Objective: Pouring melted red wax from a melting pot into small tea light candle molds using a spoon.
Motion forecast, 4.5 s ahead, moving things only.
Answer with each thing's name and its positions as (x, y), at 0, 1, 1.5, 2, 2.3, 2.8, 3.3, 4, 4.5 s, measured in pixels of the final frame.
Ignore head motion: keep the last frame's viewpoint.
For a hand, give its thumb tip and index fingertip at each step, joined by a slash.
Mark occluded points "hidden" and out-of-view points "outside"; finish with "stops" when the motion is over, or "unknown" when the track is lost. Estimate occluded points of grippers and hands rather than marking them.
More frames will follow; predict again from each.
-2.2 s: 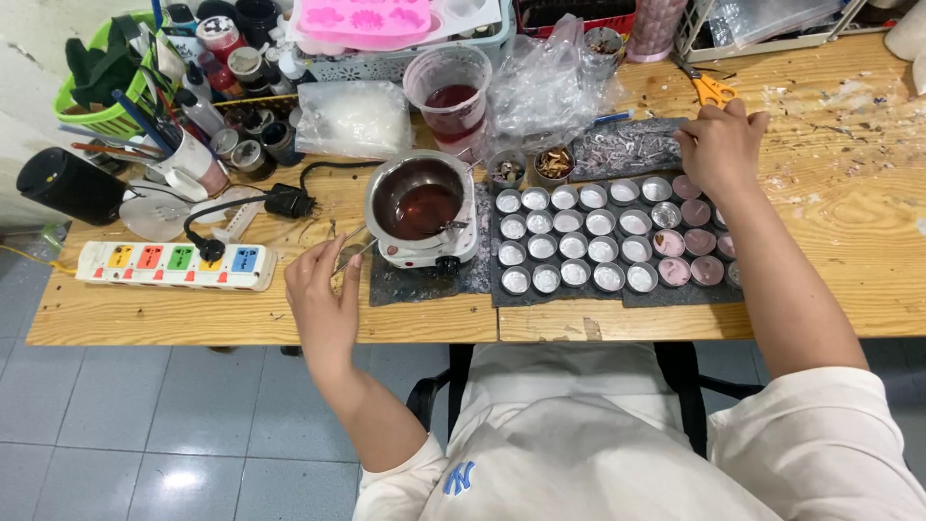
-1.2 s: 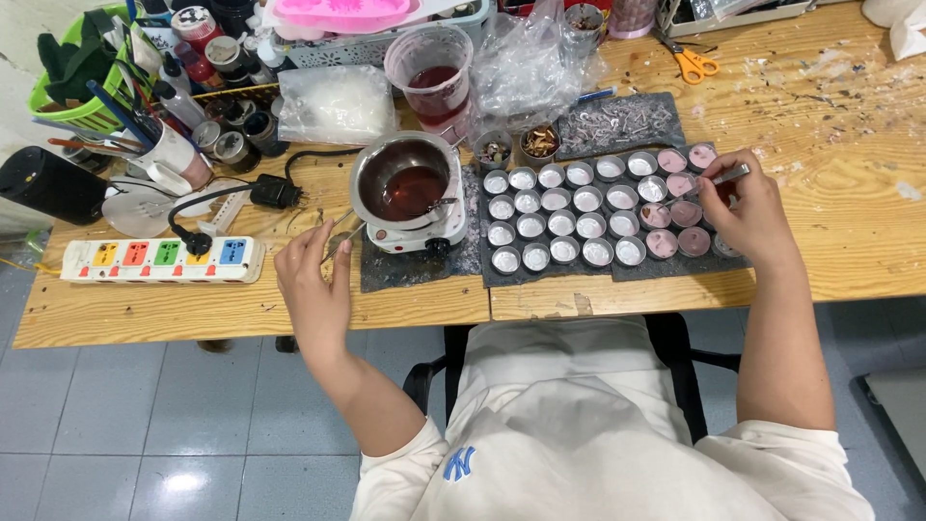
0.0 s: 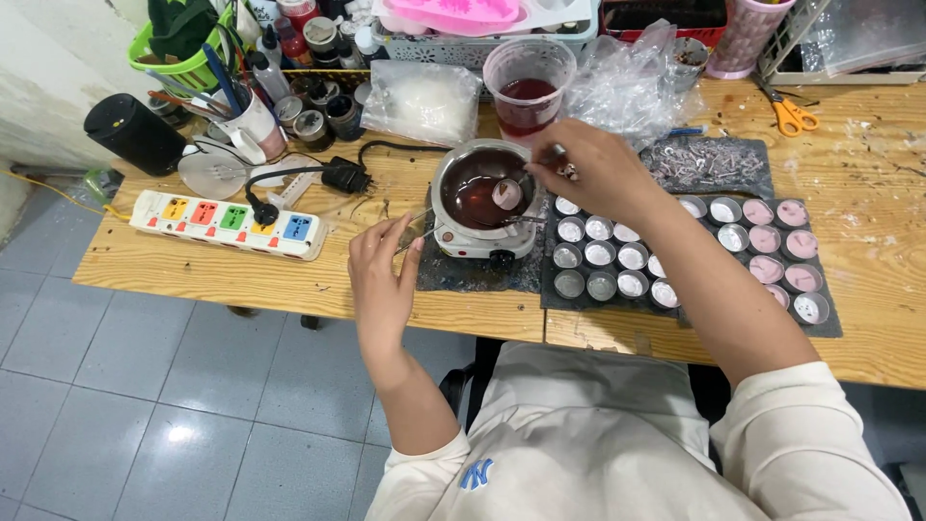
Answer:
metal tweezers: (557, 168) (645, 232) hidden hidden hidden hidden hidden hidden hidden
metal spoon: (521, 220) (521, 220) (514, 193) (524, 192) (519, 161) (517, 162) (510, 174) stops
metal tea light cup: (506, 194) (509, 191) (504, 193) (476, 214) (495, 198) (480, 205) (482, 207) (479, 197) (488, 195)
pink wax piece with wick: (506, 192) (510, 190) (504, 191) (476, 214) (495, 198) (480, 205) (482, 207) hidden hidden
right hand: (535, 169)/(542, 157) (638, 242)/(655, 227) (524, 183)/(520, 179) (558, 165)/(542, 173) (571, 146)/(559, 149) (552, 177)/(540, 166) (539, 196)/(529, 184) (534, 187)/(530, 180) (529, 188)/(519, 178)

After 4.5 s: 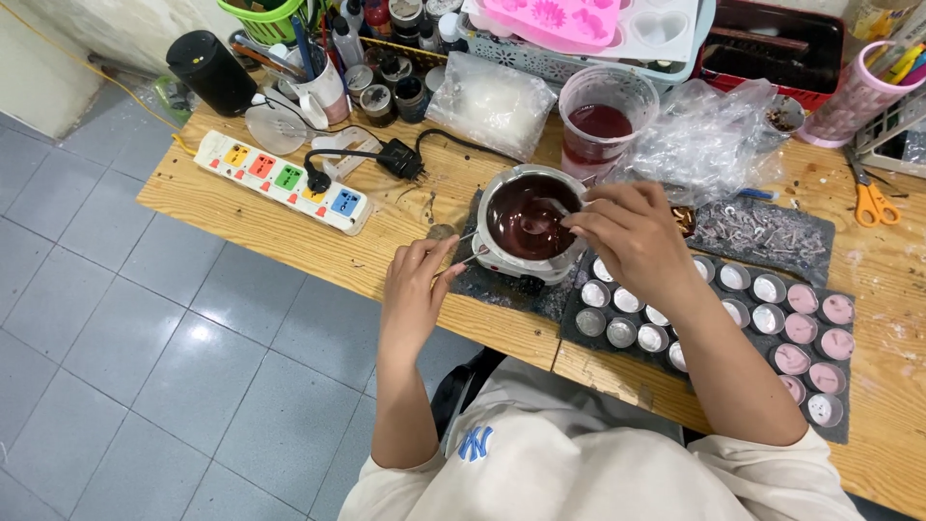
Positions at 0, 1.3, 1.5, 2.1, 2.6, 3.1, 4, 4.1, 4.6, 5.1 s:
metal tea light cup: (532, 224) (513, 222) (520, 228) (524, 227) (518, 219) (518, 225) (529, 232) (522, 229) (534, 228) (517, 229)
left hand: (457, 270)/(453, 237) (481, 278)/(459, 253) (482, 277)/(459, 251) (486, 276)/(462, 254) (487, 277)/(466, 253) (489, 277)/(466, 253) (489, 277)/(467, 252) (486, 278)/(466, 252) (473, 266)/(463, 237) (474, 250)/(457, 224)
right hand: (578, 234)/(570, 222) (563, 227)/(559, 218) (576, 222)/(577, 218) (566, 232)/(560, 219) (591, 216)/(588, 208) (590, 204)/(585, 213) (565, 229)/(564, 221) (572, 229)/(571, 224) (580, 213)/(582, 212) (600, 198)/(587, 205)

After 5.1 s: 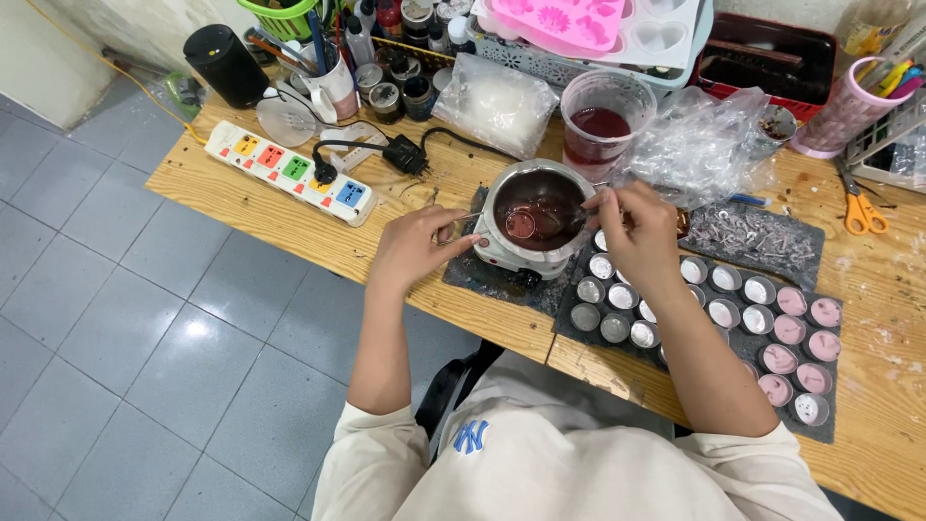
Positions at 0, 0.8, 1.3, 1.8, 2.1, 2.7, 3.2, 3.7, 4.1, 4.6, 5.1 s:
metal tweezers: hidden hidden hidden hidden hidden hidden hidden hidden hidden (670, 282) (605, 214)
metal spoon: (574, 216) (580, 197) (580, 190) (581, 194) (573, 203) (582, 203) (577, 197) (564, 189) (579, 213) (586, 234) (586, 234)
pink wax piece with wick: (521, 224) hidden hidden hidden hidden hidden hidden (520, 205) stops
left hand: (478, 243)/(462, 218) (484, 246)/(459, 231) (484, 247)/(462, 232) (484, 249)/(462, 234) (482, 249)/(459, 216) (478, 249)/(457, 226) (477, 251)/(456, 227) (478, 253)/(459, 228) (477, 252)/(460, 223) (467, 220)/(459, 188) (464, 217)/(456, 181)
right hand: (604, 195)/(591, 202) (605, 208)/(605, 207) (605, 199)/(606, 201) (630, 187)/(616, 192) (632, 183)/(612, 189) (638, 191)/(620, 200) (606, 204)/(606, 204) (618, 181)/(604, 184) (602, 222)/(601, 215) (670, 305)/(697, 303) (629, 230)/(632, 209)

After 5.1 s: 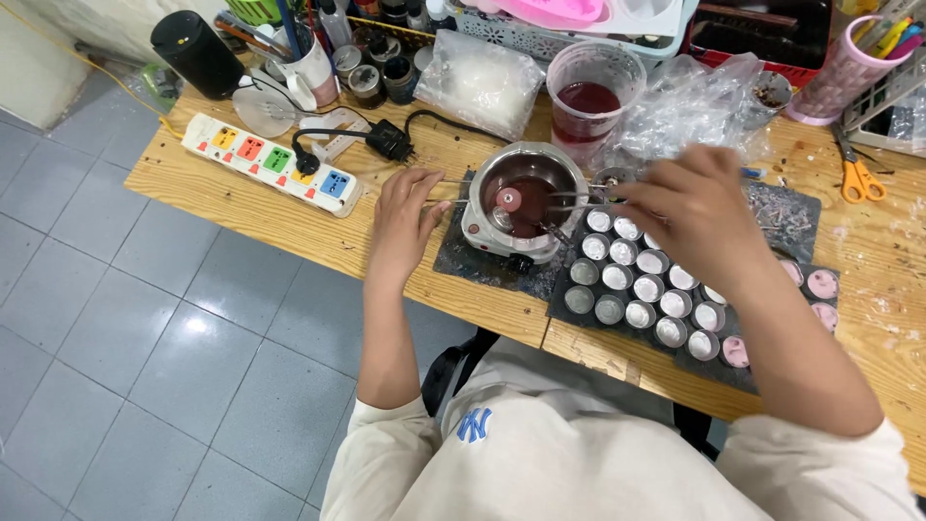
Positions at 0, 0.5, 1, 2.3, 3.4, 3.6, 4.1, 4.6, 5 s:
metal tweezers: (590, 200) (543, 185) (560, 175) (596, 226) (726, 232) (799, 265) (783, 319) (784, 320) (714, 290)
metal tea light cup: (508, 200) (520, 186) (527, 187) (551, 223) (704, 240) (809, 298) (840, 378) (839, 368) (839, 368)
left hand: (449, 209)/(439, 172) (449, 211)/(438, 176) (450, 210)/(439, 175) (465, 254)/(444, 230) (468, 251)/(445, 230) (464, 250)/(443, 228) (465, 250)/(446, 227) (465, 251)/(448, 226) (459, 248)/(443, 221)
right hand: (615, 215)/(617, 194) (549, 207)/(552, 190) (561, 181)/(581, 168) (604, 244)/(613, 243) (747, 239)/(756, 248) (819, 272)/(837, 276) (804, 339)/(805, 330) (799, 338)/(811, 330) (723, 298)/(725, 293)

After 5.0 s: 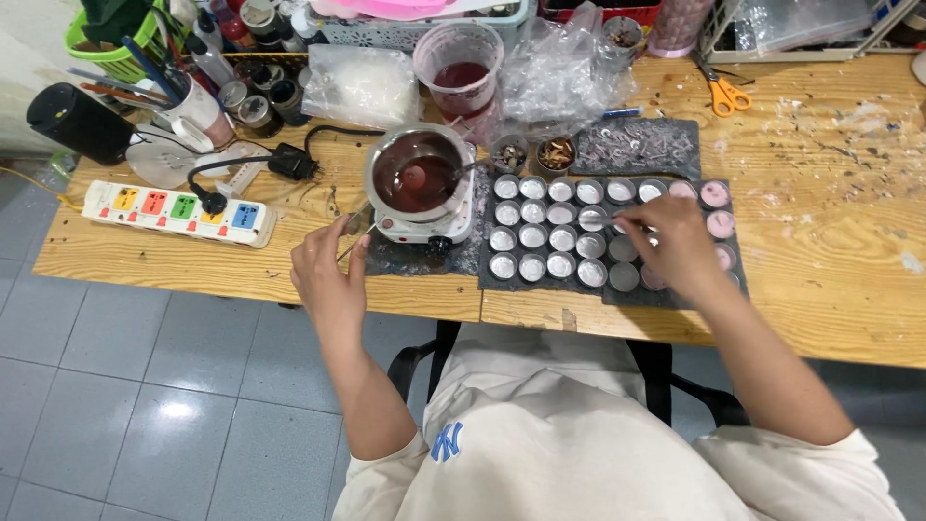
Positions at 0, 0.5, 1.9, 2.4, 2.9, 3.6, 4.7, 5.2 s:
metal tweezers: (609, 220) (575, 225) hidden hidden hidden hidden hidden (555, 229)
metal spoon: (470, 166) (470, 166) (433, 158) (422, 157) (420, 167) (439, 169) (424, 149) (440, 165)
left hand: (367, 240)/(345, 219) (367, 241)/(349, 218) (367, 253)/(351, 224) (367, 252)/(350, 222) (365, 249)/(348, 223) (383, 237)/(362, 216) stops
right hand: (618, 225)/(619, 220) (561, 220)/(565, 200) (458, 165)/(458, 162) (445, 163)/(442, 159) (440, 164)/(438, 157) (459, 156)/(458, 158) (452, 156)/(447, 152) (468, 137)/(463, 144)

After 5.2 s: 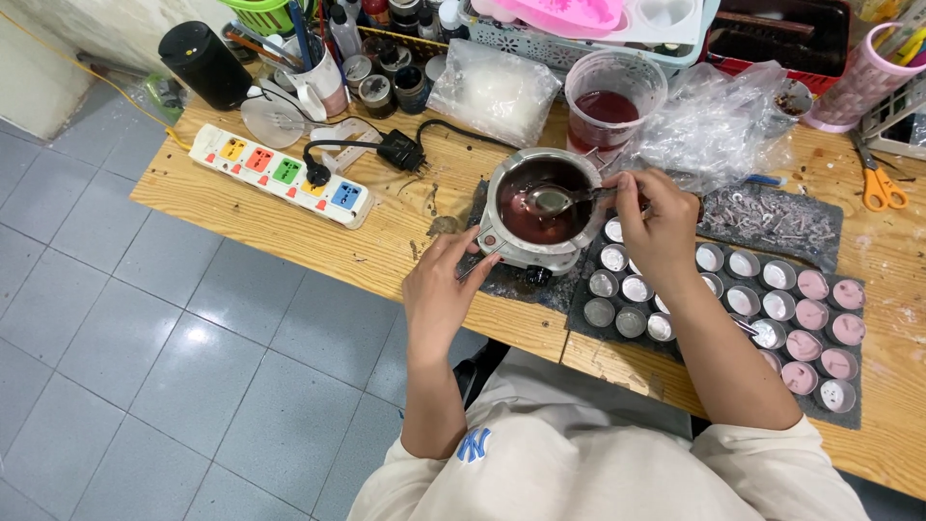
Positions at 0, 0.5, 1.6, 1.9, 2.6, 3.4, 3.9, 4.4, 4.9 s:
metal tweezers: (741, 324) (741, 324) (741, 324) (741, 324) (745, 284) (553, 197) (561, 199) (563, 188) (640, 168)
metal spoon: (577, 197) (563, 201) (579, 218) (594, 228) stops
pink wax piece with wick: hidden hidden (522, 213) (537, 205) (537, 205) hidden hidden (542, 199) (606, 163)
right hand: (622, 177)/(610, 181) (617, 179)/(601, 185) (603, 200)/(597, 199) (686, 210)/(681, 201) (722, 293)/(734, 279) (563, 200)/(573, 189) (574, 199)/(585, 182) (585, 187)/(593, 180) (647, 173)/(656, 166)

